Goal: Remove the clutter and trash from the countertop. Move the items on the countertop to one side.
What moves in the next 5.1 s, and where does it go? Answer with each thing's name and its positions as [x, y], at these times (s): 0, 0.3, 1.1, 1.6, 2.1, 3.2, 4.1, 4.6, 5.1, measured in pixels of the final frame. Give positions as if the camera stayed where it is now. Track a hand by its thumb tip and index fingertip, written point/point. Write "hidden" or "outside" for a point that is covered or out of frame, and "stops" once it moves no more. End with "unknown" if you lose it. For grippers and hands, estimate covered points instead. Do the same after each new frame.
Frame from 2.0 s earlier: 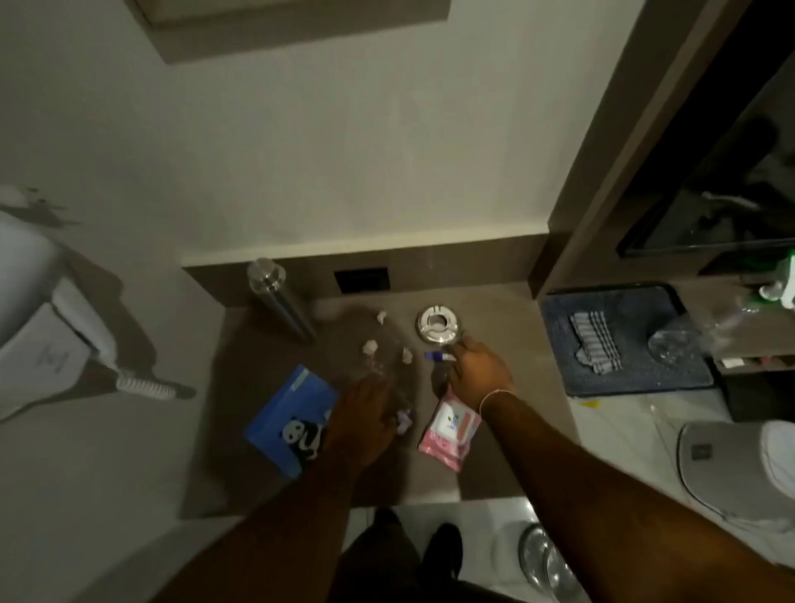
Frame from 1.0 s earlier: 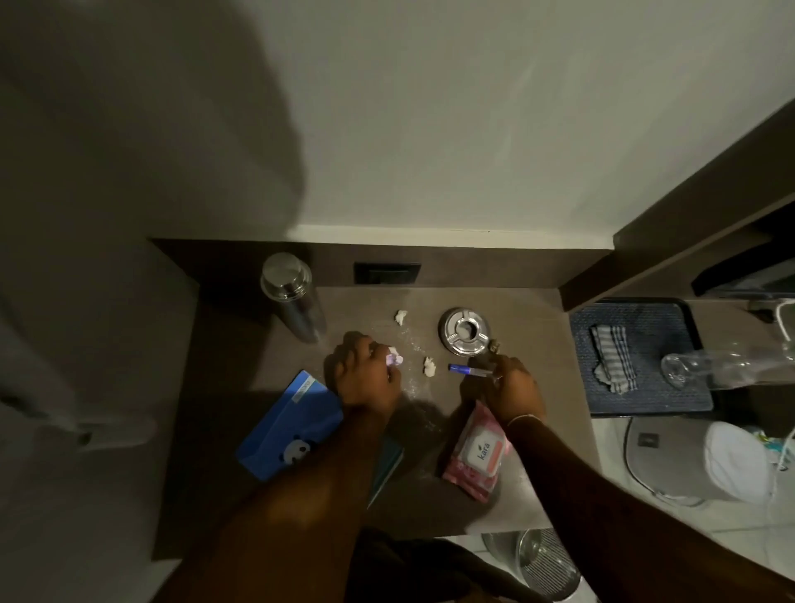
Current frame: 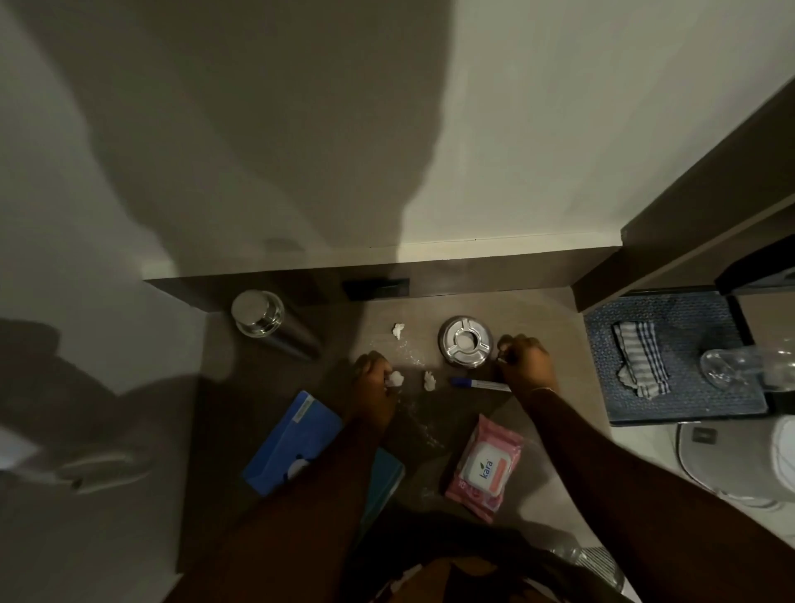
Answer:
crumpled white paper scrap: [429, 380] [436, 387] [407, 400] [375, 409] [462, 380] hidden hidden hidden hidden
crumpled purple-white scrap: hidden hidden hidden hidden [445, 383] outside outside outside hidden
left hand: [398, 381]/[391, 379] [432, 393]/[430, 382] [397, 400]/[394, 375] [367, 411]/[363, 401] [454, 389]/[457, 381] outside outside outside/[625, 590] outside/[658, 564]
right hand: [505, 365]/[506, 355] [507, 366]/[512, 351] [388, 337]/[390, 328] [407, 336]/[406, 332] [474, 376]/[457, 377] [710, 575]/[682, 581] outside outside outside/[699, 600]

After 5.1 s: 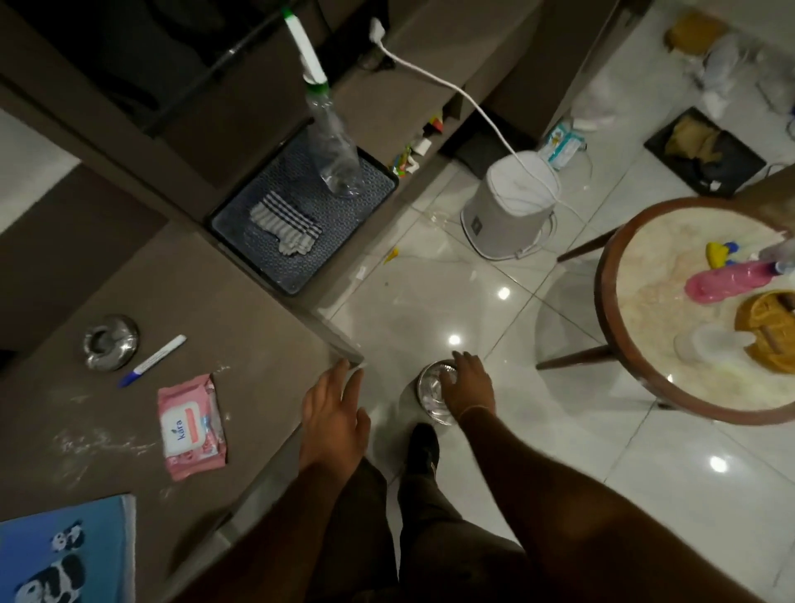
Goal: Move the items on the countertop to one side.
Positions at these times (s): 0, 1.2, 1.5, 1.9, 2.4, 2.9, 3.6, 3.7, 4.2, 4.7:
blue panda notebook: [65, 559] [64, 565] [54, 570] outside outside outside stops
pink wet wipes pack: [191, 426] [186, 431] [185, 423] [188, 424] [174, 429] outside outside outside outside outside
left hand: [361, 412]/[354, 368] [61, 592]/outside outside outside outside outside outside outside outside outside
right hand: [438, 370]/[446, 355] [143, 456]/[162, 387] [126, 463]/[173, 383] [136, 465]/[167, 392] [119, 472]/[146, 409] outside outside outside [85, 351]/[77, 327] [97, 389]/[95, 331]

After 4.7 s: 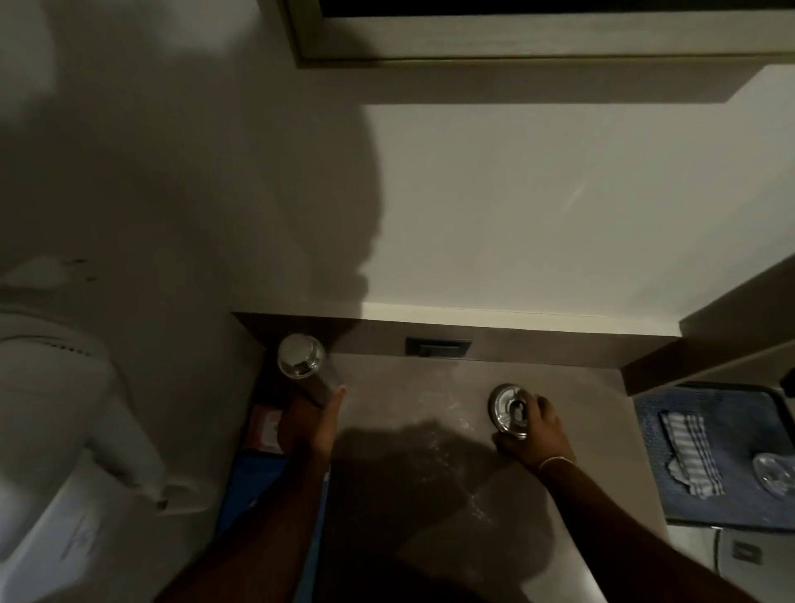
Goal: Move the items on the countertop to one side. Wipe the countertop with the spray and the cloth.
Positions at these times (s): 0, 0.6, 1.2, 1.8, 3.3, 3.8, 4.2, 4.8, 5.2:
steel water bottle: [311, 369] [247, 360] [252, 356] stops
round metal ashtray: [511, 409] [466, 403] [338, 376] [321, 380] stops
white marker with blue cap: [537, 462] [537, 462] hidden hidden [335, 536] [326, 531] hidden hidden hidden
clear spray bottle: [775, 475] [775, 475] [775, 475] [775, 475] [775, 475] [775, 475] [775, 475] [775, 475] outside
left hand: [342, 376]/[324, 390] [292, 391]/[272, 383] [275, 490]/[258, 461] [321, 475]/[304, 439] [336, 544]/[336, 562] [325, 546]/[315, 545] unknown
right hand: [496, 444]/[521, 399] [449, 424]/[469, 399] [324, 401]/[339, 369] [509, 436]/[514, 421] [426, 520]/[416, 530] [481, 521]/[475, 525] [556, 515]/[546, 519] outside outside

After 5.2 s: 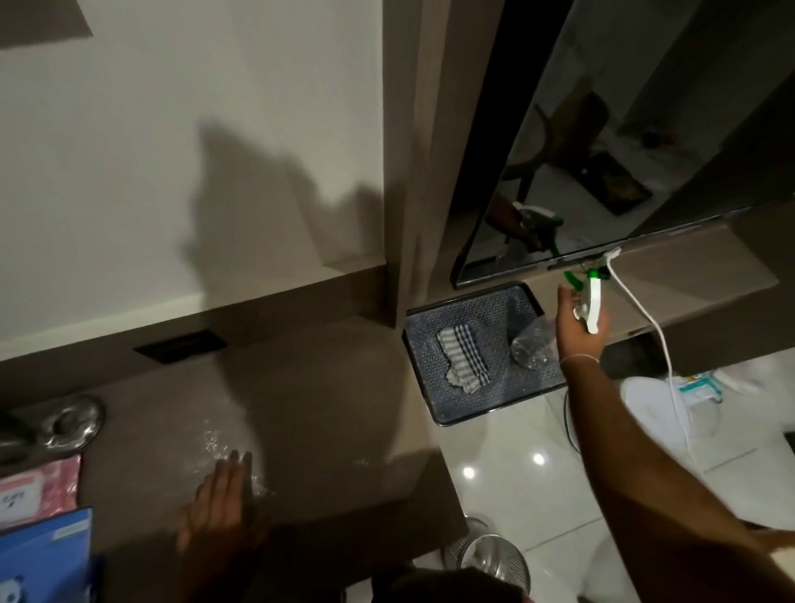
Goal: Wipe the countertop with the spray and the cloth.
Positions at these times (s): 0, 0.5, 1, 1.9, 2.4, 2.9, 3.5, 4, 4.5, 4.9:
clear spray bottle: [553, 333] [550, 376] [419, 560] [371, 549] [323, 527] [463, 507] [483, 524] [424, 508] [527, 426] [555, 329]
left hand: [263, 506]/[244, 470] [255, 488]/[234, 458] [186, 540]/[166, 508] [84, 586]/[66, 556] [61, 562]/[65, 542] [115, 535]/[105, 515] [140, 516]/[137, 494] [122, 513]/[127, 500] [163, 507]/[147, 495] [193, 535]/[176, 512]
right hand: [566, 288]/[569, 301] [562, 315]/[558, 318] [304, 539]/[306, 542] [207, 534]/[216, 571] [176, 568]/[196, 595] [345, 495]/[358, 518] [369, 494]/[378, 533] [305, 482]/[317, 504] [521, 376]/[533, 415] [570, 299]/[575, 328]

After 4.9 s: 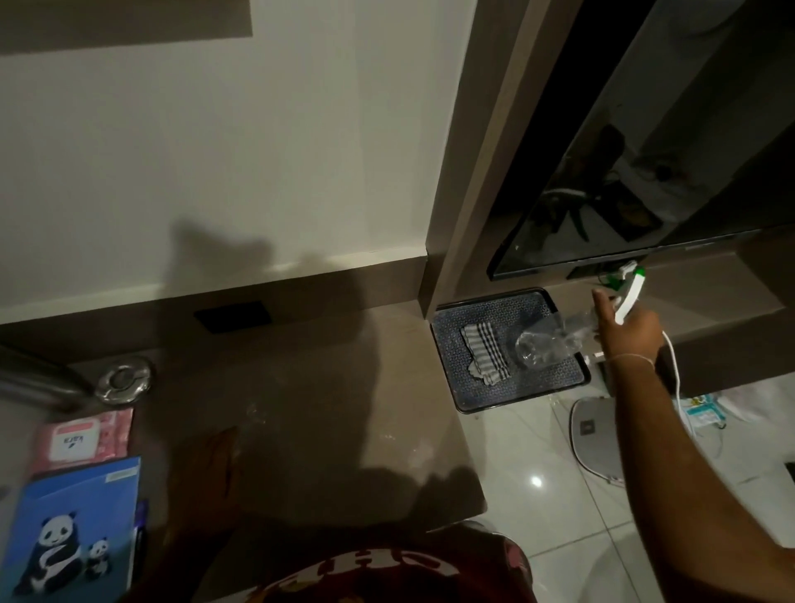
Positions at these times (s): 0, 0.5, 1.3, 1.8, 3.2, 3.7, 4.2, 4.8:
checkered cloth: [484, 353] [484, 353] [479, 339] [482, 334] [411, 428] [209, 526] [274, 352] [301, 378]
left hand: [240, 483]/[224, 463] [238, 479]/[231, 464] [239, 519]/[226, 503] [184, 596]/[178, 573] [117, 525]/[106, 500] [118, 515]/[101, 487] stops
right hand: [598, 292]/[599, 320] [580, 286]/[584, 301] [465, 363]/[485, 345] [481, 347]/[487, 341] [393, 437]/[415, 409] [219, 548]/[200, 509] [250, 377]/[267, 346] [280, 391]/[294, 363]

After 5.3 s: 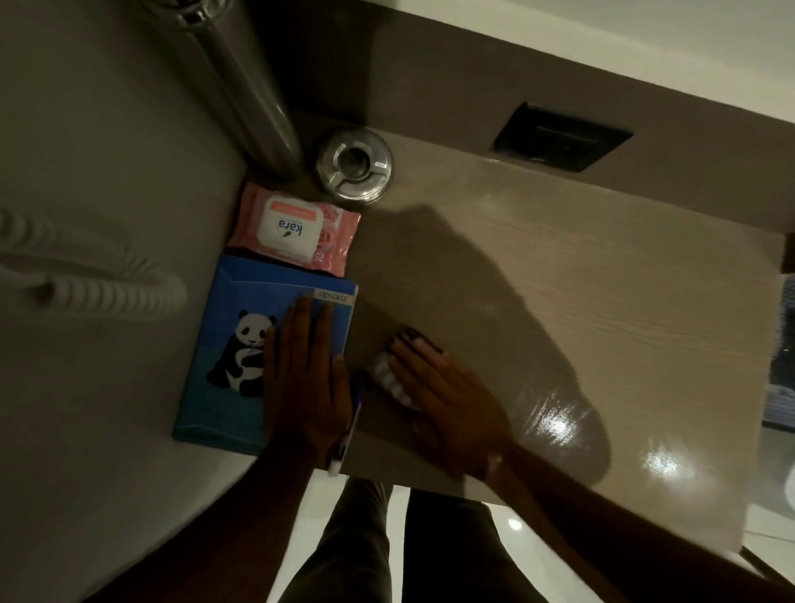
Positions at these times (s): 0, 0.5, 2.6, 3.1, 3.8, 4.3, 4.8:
checkered cloth: [397, 373] [553, 212] hidden hidden [461, 402] [775, 494] outside
right hand: [406, 414]/[393, 359] [524, 238]/[549, 198] unknown

